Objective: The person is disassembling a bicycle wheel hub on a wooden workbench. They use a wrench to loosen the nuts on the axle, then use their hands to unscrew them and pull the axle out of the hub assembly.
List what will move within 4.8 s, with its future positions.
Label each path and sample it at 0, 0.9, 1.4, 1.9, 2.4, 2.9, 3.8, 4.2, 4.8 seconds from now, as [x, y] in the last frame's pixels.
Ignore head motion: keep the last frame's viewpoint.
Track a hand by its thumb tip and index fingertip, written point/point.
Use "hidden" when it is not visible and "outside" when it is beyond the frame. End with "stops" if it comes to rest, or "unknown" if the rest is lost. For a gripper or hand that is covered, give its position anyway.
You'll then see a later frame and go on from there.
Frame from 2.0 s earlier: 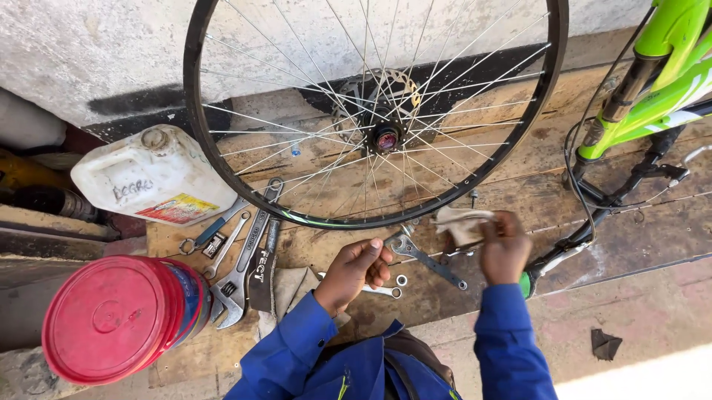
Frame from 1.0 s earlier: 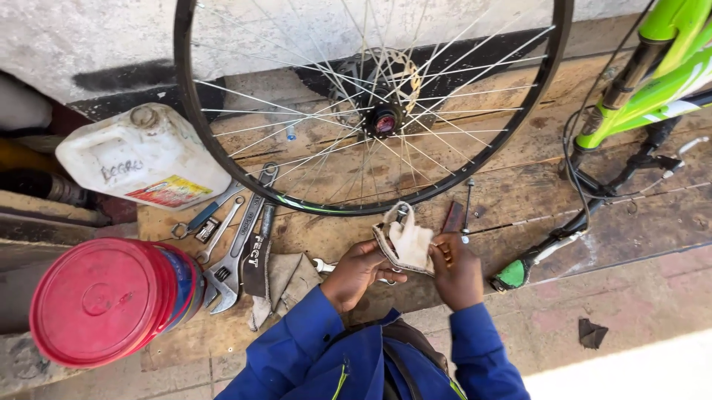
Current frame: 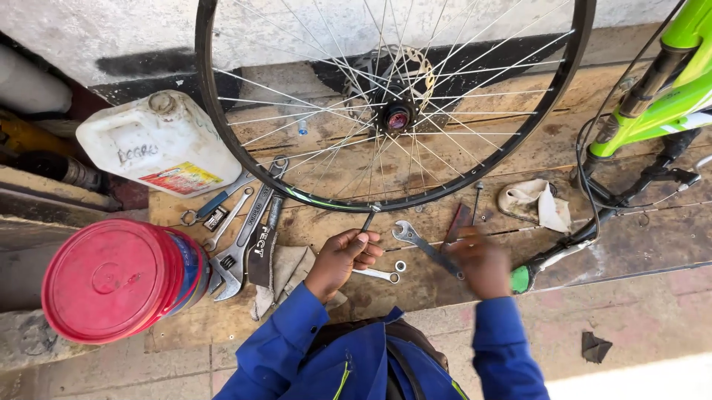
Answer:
black spoked bicycle wheel: [395, 106] [395, 106] [395, 106] [395, 106] [395, 106] [394, 102] [422, 181] [405, 205] [336, 231]
dark threaded hub axle: [369, 220] [372, 224] [400, 240] [433, 230] [456, 217] [459, 210] [481, 210] [492, 209] [413, 187]
left hand: [364, 235]/[377, 237] [367, 239]/[376, 238] [383, 246]/[393, 263] [360, 209]/[358, 204] [384, 119]/[330, 82] [375, 92]/[364, 78] [341, 154]/[355, 173] [351, 181]/[365, 200] [304, 199]/[324, 212]
right hand: [454, 243]/[455, 244] [438, 263]/[437, 253] [403, 249]/[393, 236] [462, 220]/[446, 223] [493, 213]/[471, 210] [496, 208]/[473, 204] [683, 289]/[647, 268] [534, 191]/[534, 201] [443, 158]/[440, 159]

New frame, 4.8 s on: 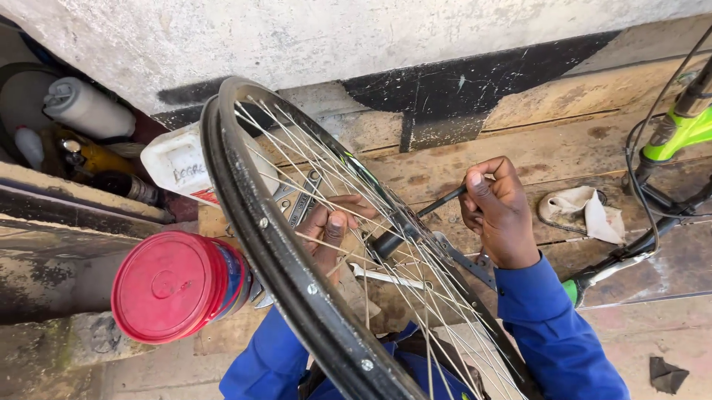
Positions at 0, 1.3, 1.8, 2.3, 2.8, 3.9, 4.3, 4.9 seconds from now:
black spoked bicycle wheel: [367, 244] [372, 234] [412, 223] [430, 213] [439, 201] [444, 197] [446, 199] [450, 201]
dark threaded hub axle: [444, 201] [438, 213] [440, 213] [443, 213] [458, 208] hidden hidden hidden
left hand: [336, 215]/[356, 227] [337, 227]/[358, 225] [346, 210]/[368, 228] [346, 210]/[362, 229] [355, 203]/[367, 226] [357, 195]/[375, 218] [361, 197]/[376, 218] [364, 199]/[378, 222]
right hand: [474, 172]/[472, 173] [464, 194]/[445, 192] [451, 197]/[438, 188] [451, 203]/[445, 196] [467, 192]/[460, 194] [458, 199]/[450, 194] [454, 209]/[449, 204] [451, 209]/[452, 207]

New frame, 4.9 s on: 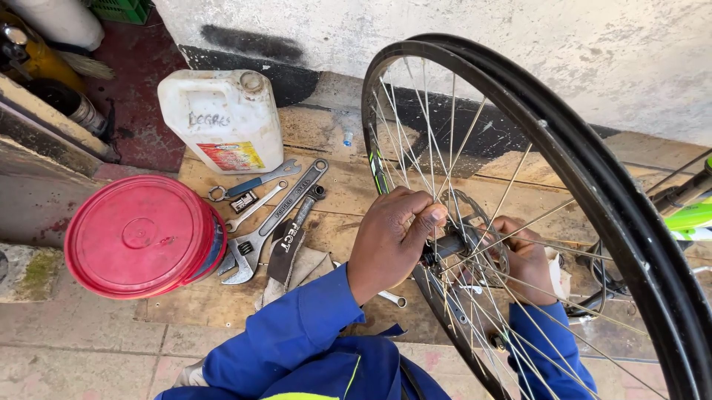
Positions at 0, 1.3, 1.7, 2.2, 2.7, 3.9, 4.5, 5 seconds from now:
black spoked bicycle wheel: [489, 231] [511, 183] [530, 221] [502, 240] [486, 228] [434, 216] stops
left hand: [435, 208]/[433, 232] [469, 221]/[461, 225] [502, 289]/[502, 256] [285, 300]/[314, 282] [440, 260]/[436, 188] [425, 229]/[430, 203] [423, 225]/[421, 193] [418, 224]/[411, 188]
right hand: [479, 238]/[478, 236] [703, 319]/[669, 281] [526, 226]/[614, 185] [530, 243]/[523, 248] [494, 245]/[484, 230] [458, 275]/[470, 247] [460, 283]/[467, 258] [454, 275]/[470, 241]

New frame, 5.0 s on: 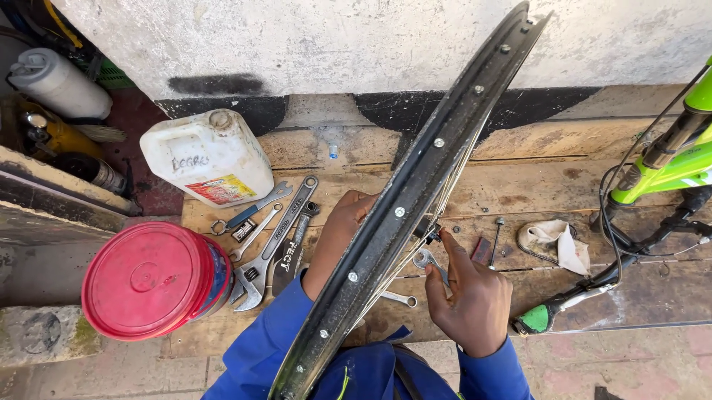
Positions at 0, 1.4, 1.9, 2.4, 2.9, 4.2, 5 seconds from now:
black spoked bicycle wheel: [406, 211] [386, 216] [381, 212] [390, 209] stops
small off-white rag: [555, 244] [555, 244] [555, 244] [555, 244] [555, 244] [538, 241] [540, 255]
left hand: [392, 224]/[383, 191] [382, 234]/[369, 204] [344, 223]/[313, 179] [340, 214]/[313, 174] [326, 227]/[310, 197] [312, 240]/[302, 214] [327, 232]/[320, 210]
right hand: [431, 269]/[442, 232] [384, 297]/[429, 238] [439, 261]/[429, 246] [432, 241]/[414, 233] [430, 240]/[434, 223] [517, 240]/[532, 247] [452, 254]/[455, 232]

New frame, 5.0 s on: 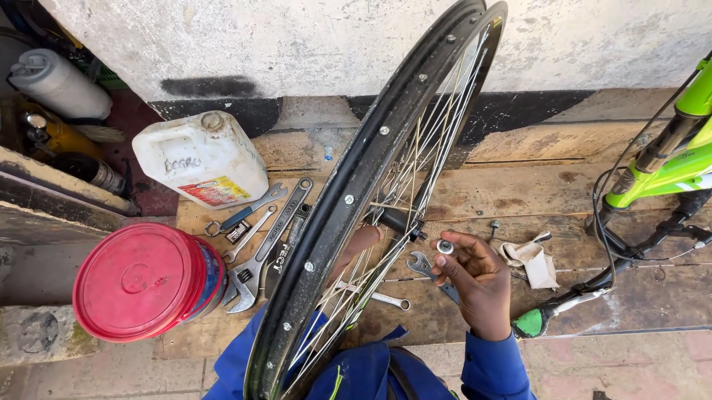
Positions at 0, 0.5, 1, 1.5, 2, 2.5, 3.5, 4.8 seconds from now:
silver axle cone nut: [445, 247] [440, 245] [431, 242] stops
left hand: [319, 235]/[313, 213] [318, 236]/[314, 217] [319, 235]/[316, 217] [321, 234]/[320, 218] [322, 234]/[323, 221] [323, 234]/[325, 224] [324, 234]/[329, 228] [325, 234]/[332, 234]
right hand: [439, 259]/[443, 237] [433, 254]/[448, 231] [424, 251]/[436, 242] [425, 251]/[434, 222] [422, 249]/[436, 244] [425, 245]/[435, 240] stops

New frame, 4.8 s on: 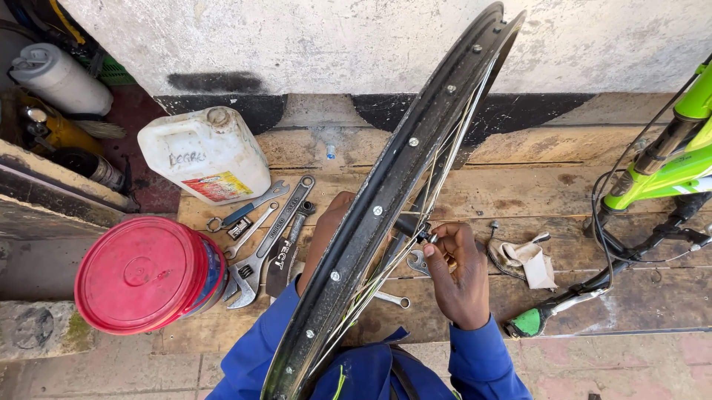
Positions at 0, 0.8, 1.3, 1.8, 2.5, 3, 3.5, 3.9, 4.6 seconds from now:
left hand: [328, 233]/[335, 233] [353, 210]/[362, 215] [356, 212]/[366, 219] [351, 215]/[364, 209] [355, 214]/[372, 201] [366, 217]/[375, 201] [375, 221]/[374, 194] [367, 212]/[371, 197] [347, 208]/[357, 218]
right hand: [432, 244]/[434, 238] [425, 246]/[431, 235] [427, 246]/[433, 236] [429, 247]/[432, 241] [439, 243]/[423, 251] [438, 245]/[426, 253] [432, 245]/[428, 242] stops

